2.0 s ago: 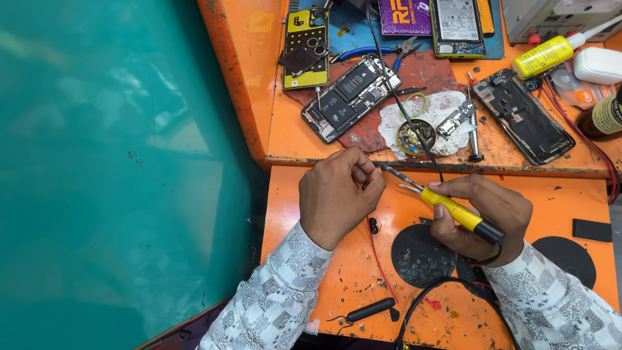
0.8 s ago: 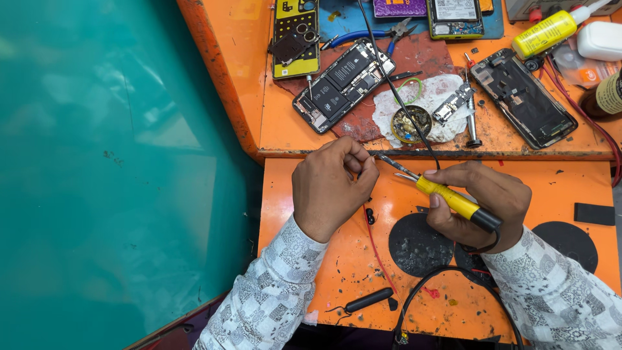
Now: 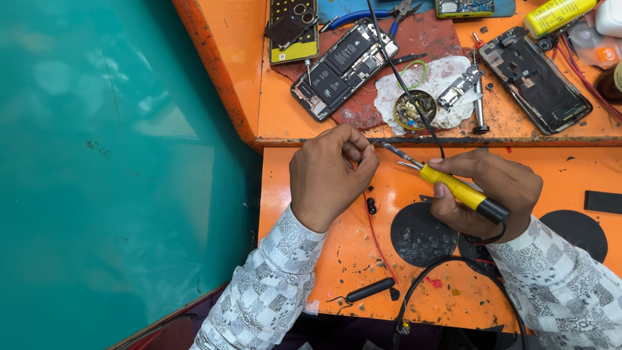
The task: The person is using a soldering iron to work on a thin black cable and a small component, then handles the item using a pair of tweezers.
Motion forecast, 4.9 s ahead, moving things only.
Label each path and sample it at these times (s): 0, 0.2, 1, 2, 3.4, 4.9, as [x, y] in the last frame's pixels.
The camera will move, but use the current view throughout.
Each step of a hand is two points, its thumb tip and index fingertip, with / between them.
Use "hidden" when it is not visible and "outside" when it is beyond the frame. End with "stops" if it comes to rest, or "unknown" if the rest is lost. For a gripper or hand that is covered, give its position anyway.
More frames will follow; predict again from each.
yellow-handled soldering iron: [454, 186] [463, 187] [458, 205] [420, 207] [427, 237] [429, 239]
thin red earphone cable: [373, 235] [372, 236] [373, 236] [360, 234] stops
left hand: [371, 150]/[363, 152] [372, 150]/[364, 152] [371, 150]/[363, 153] [352, 141]/[340, 145] [368, 150]/[360, 150] [369, 153]/[362, 152]
right hand: [440, 180]/[442, 165] [449, 180]/[451, 164] [443, 190]/[444, 177] [405, 213]/[401, 189] [418, 242]/[404, 228] [420, 244]/[407, 231]

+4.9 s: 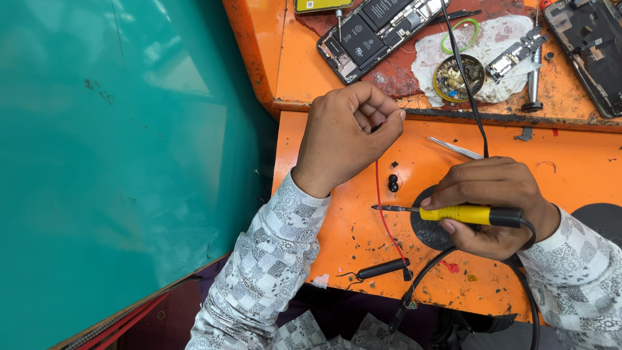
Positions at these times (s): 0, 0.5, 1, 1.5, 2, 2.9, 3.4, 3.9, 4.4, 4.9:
yellow-handled soldering iron: [457, 214] [465, 209] [565, 168] [522, 165] [503, 161] [495, 162] [490, 165] [480, 177] stops
right hand: [446, 218]/[433, 204] [454, 213]/[443, 198] [552, 170]/[528, 157] [511, 146]/[515, 136] [487, 147]/[493, 132] [479, 151]/[485, 135] [472, 156]/[480, 140] [460, 165]/[469, 151] stops

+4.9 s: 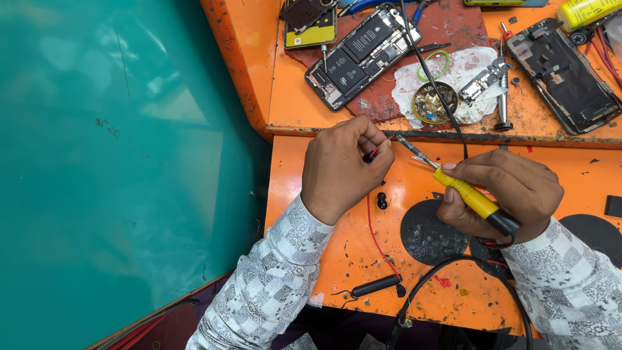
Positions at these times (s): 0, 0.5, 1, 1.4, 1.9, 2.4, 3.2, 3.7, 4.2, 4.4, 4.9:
right hand: [445, 183]/[454, 169] [461, 179]/[470, 164] [452, 180]/[460, 167] [448, 181]/[455, 166] [443, 183]/[448, 170] [443, 183]/[450, 170] [445, 185]/[450, 170] [444, 185]/[452, 172] [444, 184]/[450, 170] [444, 185]/[450, 170] [447, 185]/[454, 173]

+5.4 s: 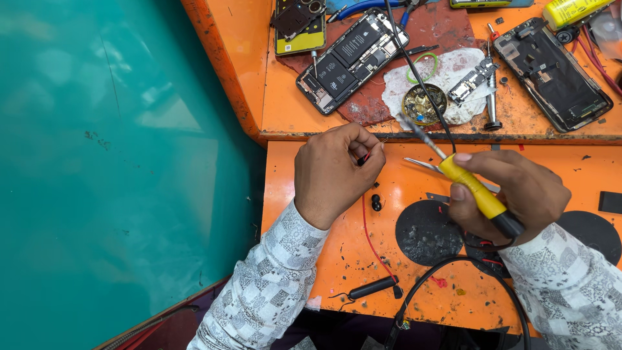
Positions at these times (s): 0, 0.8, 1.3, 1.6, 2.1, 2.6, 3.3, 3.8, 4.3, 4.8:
yellow-handled soldering iron: [472, 186] [412, 190] [514, 126] [502, 131] [507, 137] [510, 138] [513, 169] [509, 166] [511, 160] [504, 171]
thin red earphone cable: [366, 233] [361, 243] [381, 237] [383, 239] [388, 238] [391, 237] [392, 238] [393, 238] stops
small black earbud: [376, 202] [383, 203] [452, 157] [442, 155] [448, 152] [451, 154] [442, 168] [441, 169] [443, 169] [437, 168]
left hand: [381, 146]/[372, 150] [378, 173]/[365, 169] [420, 171]/[415, 164] [431, 178]/[429, 166] [432, 179]/[432, 169] [431, 179]/[430, 172] [427, 184]/[427, 173] [427, 182]/[426, 173] [428, 185]/[426, 176] [428, 186]/[426, 179]
right hand: [451, 179]/[462, 158] [385, 220]/[392, 185] [472, 160]/[506, 124] [464, 157]/[493, 124] [468, 153]/[493, 129] [455, 160]/[493, 133] [453, 181]/[491, 158] [455, 178]/[488, 157] [452, 180]/[488, 150] [451, 185]/[480, 164]

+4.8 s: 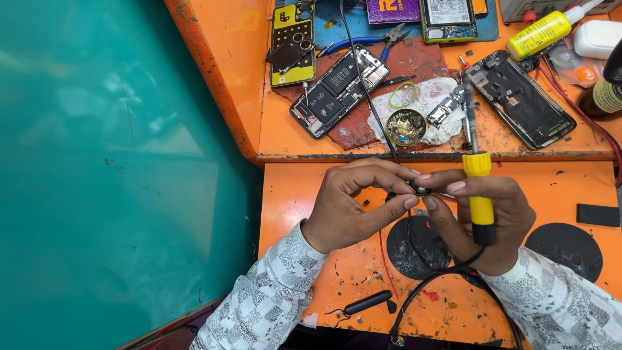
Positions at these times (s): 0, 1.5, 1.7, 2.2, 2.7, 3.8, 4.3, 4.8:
yellow-handled soldering iron: [479, 190] [481, 186] [484, 187] [483, 186] [485, 188] [483, 190] [486, 190] [499, 225]
small black earbud: [418, 188] [415, 188] [416, 189] [416, 190] [417, 187] [416, 192] [419, 193] [394, 173]
left hand: [410, 205]/[407, 199] [408, 202]/[402, 197] [409, 206]/[405, 199] [409, 205]/[405, 199] [408, 202]/[404, 187] [406, 207]/[402, 197] [406, 210]/[404, 200] [386, 187]/[382, 181]
right hand: [433, 204]/[457, 183] [435, 202]/[462, 182] [436, 201]/[464, 181] [437, 201]/[464, 180] [436, 200]/[466, 182] [436, 204]/[465, 187] [436, 204]/[466, 188] [476, 218]/[480, 191]

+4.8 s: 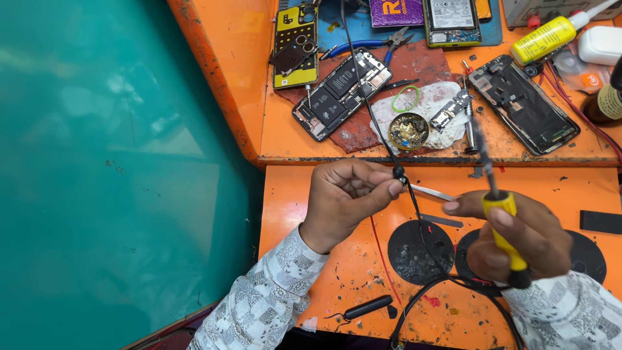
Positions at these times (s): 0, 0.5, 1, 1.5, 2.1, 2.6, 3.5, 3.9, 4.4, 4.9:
yellow-handled soldering iron: [505, 228] [489, 257] [485, 254] [485, 255] [482, 256] [489, 257] [487, 259] [483, 263] [483, 263] [488, 260]
right hand: [482, 221]/[487, 194] [473, 247]/[464, 219] [471, 245]/[456, 219] [471, 246]/[454, 221] [468, 244]/[450, 224] [473, 248]/[456, 226] [472, 248]/[453, 227] [467, 248]/[451, 230] [467, 249]/[451, 231] [473, 252]/[462, 230]

